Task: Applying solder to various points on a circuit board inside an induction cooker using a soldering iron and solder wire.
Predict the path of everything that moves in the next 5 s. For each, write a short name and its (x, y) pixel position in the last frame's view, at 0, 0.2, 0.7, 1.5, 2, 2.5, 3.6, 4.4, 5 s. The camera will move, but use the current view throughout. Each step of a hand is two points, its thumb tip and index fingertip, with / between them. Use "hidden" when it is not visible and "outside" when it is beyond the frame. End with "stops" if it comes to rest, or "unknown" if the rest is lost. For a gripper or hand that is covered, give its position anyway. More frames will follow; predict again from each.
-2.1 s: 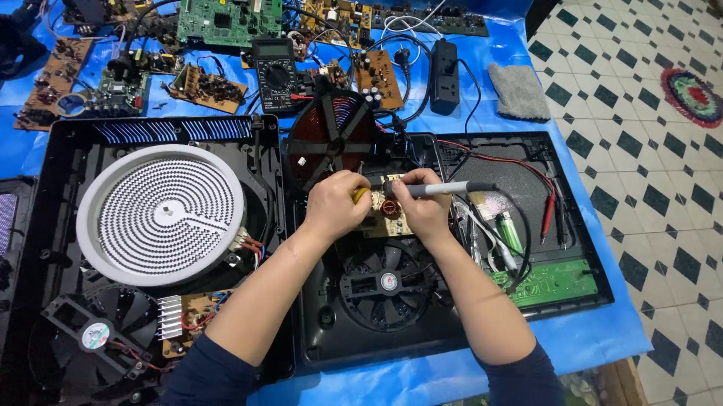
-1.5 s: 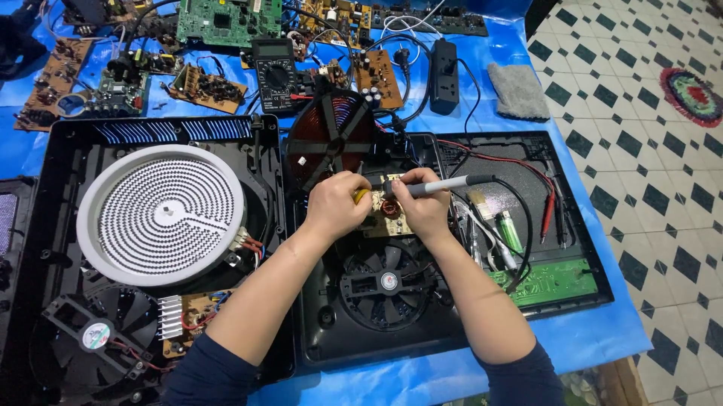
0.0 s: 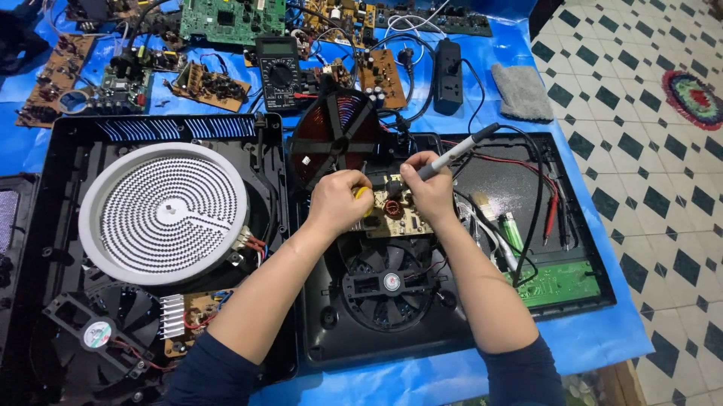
grey and white soldering iron: (443, 160) (443, 160) (424, 154) (424, 164) (439, 158) stops
right hand: (402, 165)/(407, 167) (400, 165)/(406, 166) (385, 175)/(391, 171) (384, 186)/(393, 167) (403, 167)/(415, 157) (398, 170)/(410, 161) stops

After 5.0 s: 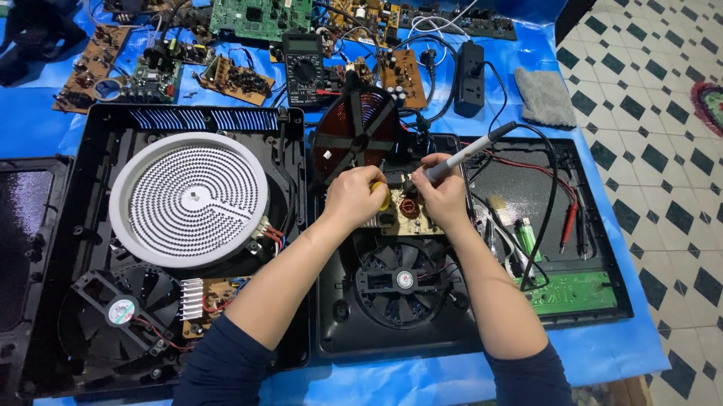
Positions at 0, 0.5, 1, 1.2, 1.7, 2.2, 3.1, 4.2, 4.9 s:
grey and white soldering iron: (455, 159) (456, 161) (459, 162) (457, 164) (457, 168) (458, 162) (455, 161) (454, 166) (465, 177)
yellow solder wire spool: (381, 194) (382, 194) (381, 193) (379, 191) (380, 190) (381, 193) (381, 194) (380, 187) (379, 174)
left hand: (380, 187)/(382, 186) (381, 188)/(383, 187) (381, 186)/(383, 185) (380, 184)/(382, 183) (381, 185)/(383, 184) (379, 189)/(380, 190) (382, 190)/(383, 189) (381, 186)/(380, 186) (383, 170)/(388, 163)

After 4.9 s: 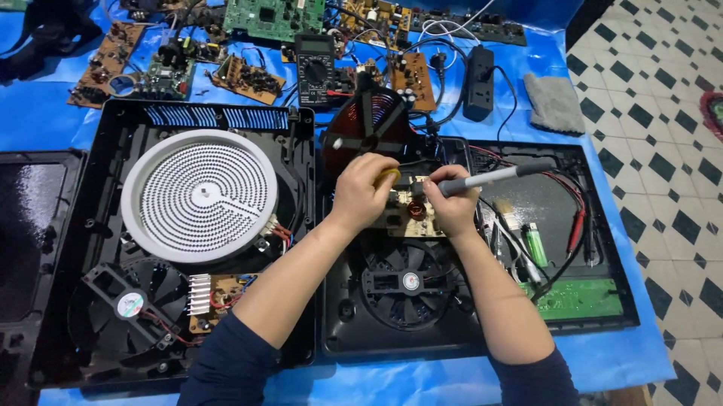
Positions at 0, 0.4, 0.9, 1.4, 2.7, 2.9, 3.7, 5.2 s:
grey and white soldering iron: (473, 182) (463, 191) (468, 182) (466, 183) (486, 178) (491, 180) (497, 180) (499, 181)
yellow solder wire spool: (387, 177) (408, 186) (406, 177) (404, 176) (405, 188) stops
left hand: (392, 173)/(397, 166) (411, 181)/(414, 176) (421, 185)/(420, 162) (425, 192)/(422, 161) (404, 187)/(408, 164) (404, 187)/(411, 169) (397, 184)/(408, 170) (396, 183)/(408, 170)
right hand: (426, 181)/(434, 178) (403, 199)/(406, 183) (406, 191)/(413, 178) (405, 189)/(412, 175) (436, 171)/(434, 177) (441, 170)/(441, 179) (445, 169)/(447, 178) (445, 170)/(447, 177)

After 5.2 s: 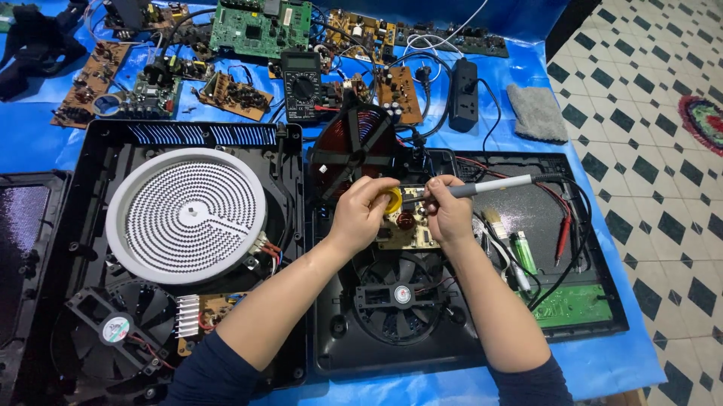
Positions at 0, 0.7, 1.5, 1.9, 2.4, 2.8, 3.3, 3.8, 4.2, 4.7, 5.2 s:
right hand: (432, 177)/(434, 185) (432, 177)/(433, 184) (433, 176)/(435, 182) (434, 177)/(436, 183) (435, 177)/(437, 183) (436, 177)/(438, 184) (436, 177)/(439, 184) (439, 176)/(441, 183) (440, 175)/(442, 183) stops

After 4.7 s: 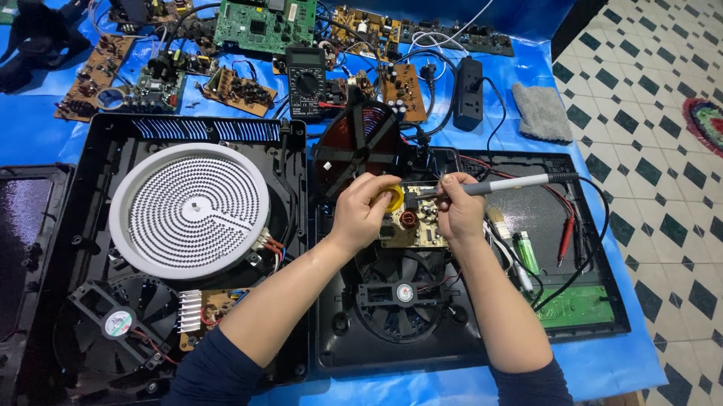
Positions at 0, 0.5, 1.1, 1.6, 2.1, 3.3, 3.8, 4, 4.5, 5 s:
grey and white soldering iron: (498, 185) (501, 185) (499, 184) (503, 183) (488, 187) (462, 191) (460, 191) (462, 192) (472, 205) (525, 176)
yellow solder wire spool: (393, 198) (396, 200) (391, 197) (385, 190) (383, 192) (399, 181) (399, 183) (397, 181) (397, 178) (407, 186)
left hand: (387, 192)/(398, 180) (389, 193)/(400, 181) (384, 191)/(394, 182) (378, 187)/(388, 177) (376, 191)/(385, 184) (389, 181)/(399, 176) stops
right hand: (446, 174)/(449, 181) (450, 173)/(451, 181) (447, 173)/(449, 181) (470, 165)/(459, 178) (444, 169)/(442, 185) (428, 177)/(429, 185) (427, 177)/(427, 186) (428, 177)/(429, 185) (442, 175)/(448, 174) (470, 181)/(485, 169)

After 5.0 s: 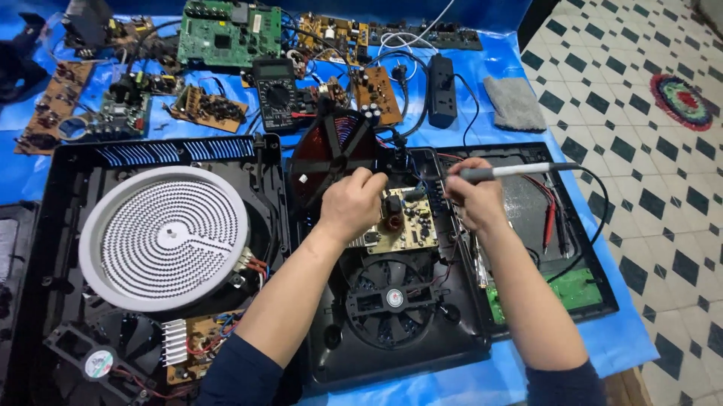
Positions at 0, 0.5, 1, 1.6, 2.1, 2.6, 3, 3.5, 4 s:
grey and white soldering iron: (502, 171) (505, 177) (495, 175) (492, 177) (494, 177) (489, 179) (484, 180) (479, 180) (487, 178)
yellow solder wire spool: (386, 192) (397, 199) (408, 205) (396, 204) (394, 205) stops
left hand: (371, 186)/(381, 182) (378, 194)/(388, 183) (398, 209)/(403, 201) (392, 206)/(398, 197) (392, 207)/(396, 198) (388, 206)/(392, 198) stops
right hand: (449, 180)/(462, 167) (465, 171)/(478, 172) (448, 179)/(463, 175) (446, 180)/(459, 176) (449, 182)/(460, 178) (441, 184)/(456, 181) (438, 184)/(452, 182) (431, 186)/(446, 182) (436, 182)/(452, 180)

